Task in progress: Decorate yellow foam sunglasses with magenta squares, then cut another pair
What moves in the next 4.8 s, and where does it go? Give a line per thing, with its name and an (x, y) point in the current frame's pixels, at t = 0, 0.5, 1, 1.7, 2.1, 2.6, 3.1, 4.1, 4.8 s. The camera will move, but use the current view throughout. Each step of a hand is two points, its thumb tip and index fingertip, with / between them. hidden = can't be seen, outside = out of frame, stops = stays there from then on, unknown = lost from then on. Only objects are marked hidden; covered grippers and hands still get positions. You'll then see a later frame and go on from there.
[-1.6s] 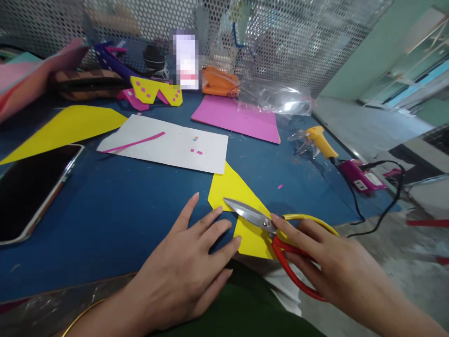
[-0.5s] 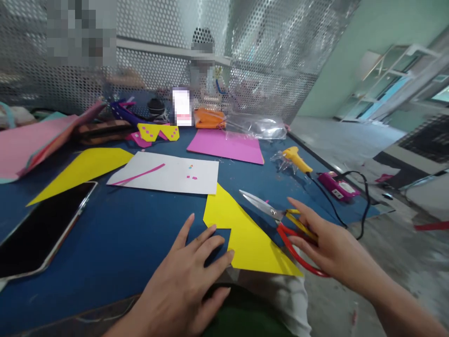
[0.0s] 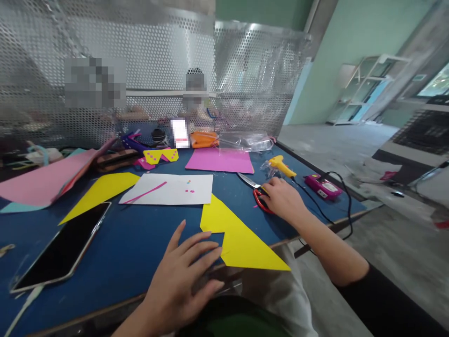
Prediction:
large notched yellow sunglasses cutout: (237, 238) (239, 238) (216, 206) (198, 214) (197, 214) (199, 198) (200, 189) (200, 182) (206, 193)
left hand: (215, 277)/(224, 254) (207, 208)/(204, 198) (187, 174)/(202, 190) (194, 187)/(192, 195) (191, 183)/(191, 194) (192, 183)/(193, 193) (178, 170)/(194, 185) (190, 186)/(189, 186) (194, 193)/(193, 195)
right hand: (262, 194)/(262, 192) (217, 203)/(218, 199) (219, 166)/(218, 166) (204, 178)/(209, 185) (203, 181)/(206, 188) (208, 177)/(211, 181) (213, 170)/(215, 173) (223, 163)/(229, 165) (239, 156)/(243, 151)

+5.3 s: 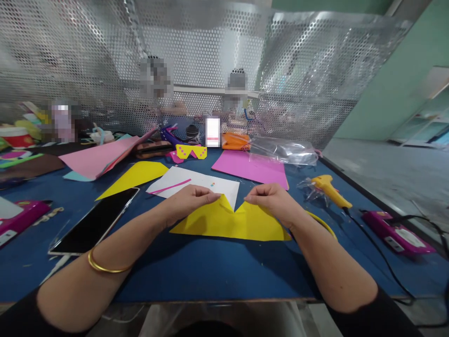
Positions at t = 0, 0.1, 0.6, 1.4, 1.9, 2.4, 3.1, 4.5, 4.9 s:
large notched yellow sunglasses cutout: (233, 223) (231, 224) (229, 226) (226, 229) (226, 228) (228, 228) stops
left hand: (223, 198)/(218, 202) (224, 197)/(219, 202) (220, 194)/(216, 201) (222, 198)/(215, 206) (222, 199)/(218, 204) (218, 208)/(220, 200) (217, 204)/(220, 198) stops
right hand: (243, 198)/(248, 203) (241, 199)/(248, 205) (247, 186)/(246, 198) (238, 201)/(242, 207) (236, 208)/(240, 209) stops

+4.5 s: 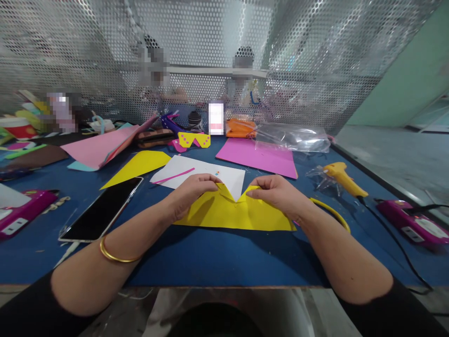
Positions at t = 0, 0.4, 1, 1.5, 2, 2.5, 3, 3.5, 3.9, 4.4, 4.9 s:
large notched yellow sunglasses cutout: (235, 214) (234, 215) (243, 179) (222, 183) (222, 184) (222, 184) (234, 214) (235, 220) (227, 219) (222, 216) (223, 219)
left hand: (221, 190)/(224, 186) (223, 193)/(225, 186) (216, 169)/(210, 172) (230, 183)/(229, 181) (231, 186)/(228, 185) (228, 185)/(226, 186) (240, 209)/(242, 207) (239, 214)/(245, 210) (242, 201)/(241, 198) (237, 200)/(235, 202) (237, 204)/(236, 204)
right hand: (245, 194)/(249, 196) (244, 196)/(248, 197) (257, 167)/(258, 170) (243, 175)/(241, 178) (239, 181)/(241, 185) (242, 179)/(239, 183) (247, 176)/(246, 174) (240, 185)/(246, 180) (235, 188)/(241, 185) (237, 183)/(234, 186) (233, 191)/(238, 185)

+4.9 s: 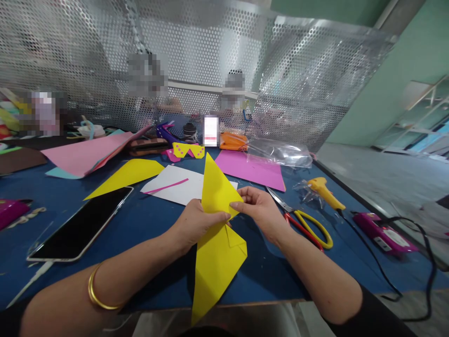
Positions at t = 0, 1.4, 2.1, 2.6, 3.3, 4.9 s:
large notched yellow sunglasses cutout: (217, 232) (222, 225) (216, 196) (230, 244) (235, 247) hidden
left hand: (232, 216)/(231, 216) (237, 211)/(234, 207) (216, 185)/(214, 195) (233, 299)/(241, 272) (232, 307)/(233, 267) unknown
right hand: (229, 204)/(232, 198) (228, 205)/(232, 197) (235, 202)/(232, 196) (255, 233)/(246, 217) (276, 283)/(259, 268) (273, 298)/(261, 265)

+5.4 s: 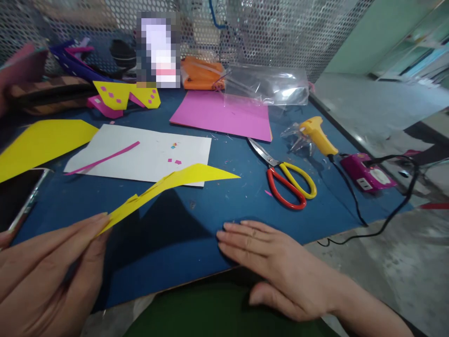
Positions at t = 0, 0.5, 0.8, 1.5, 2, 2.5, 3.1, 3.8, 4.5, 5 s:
large notched yellow sunglasses cutout: hidden (167, 197) (169, 211) (198, 228) stops
right hand: (245, 309)/(219, 250) (225, 296)/(202, 222) (243, 201)/(241, 163) (233, 239)/(222, 234) (213, 248)/(208, 243) (213, 239)/(209, 242) (216, 235)/(218, 242) (216, 231)/(219, 237) (228, 232)/(224, 238) (228, 226)/(227, 235)

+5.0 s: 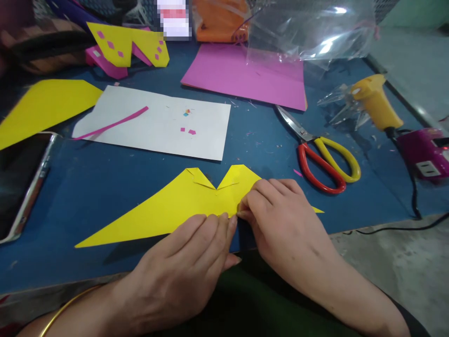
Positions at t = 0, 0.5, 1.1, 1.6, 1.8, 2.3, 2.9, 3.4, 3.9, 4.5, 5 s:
left hand: (235, 253)/(236, 225) (239, 252)/(238, 221) (247, 250)/(248, 223) (247, 246)/(247, 221) (247, 246)/(251, 218) (250, 247)/(260, 216) (260, 247)/(267, 213) (257, 242)/(265, 212) (265, 240)/(275, 211) (270, 239)/(283, 209) (270, 235)/(282, 207)
right hand: (248, 205)/(245, 214) (256, 206)/(255, 212) (257, 201)/(257, 212) (268, 200)/(267, 210) (267, 200)/(267, 211) (273, 201)/(274, 210) (275, 200)/(275, 210) (284, 198)/(281, 208) (293, 199)/(290, 204) (293, 199)/(290, 205) (294, 196)/(297, 201)

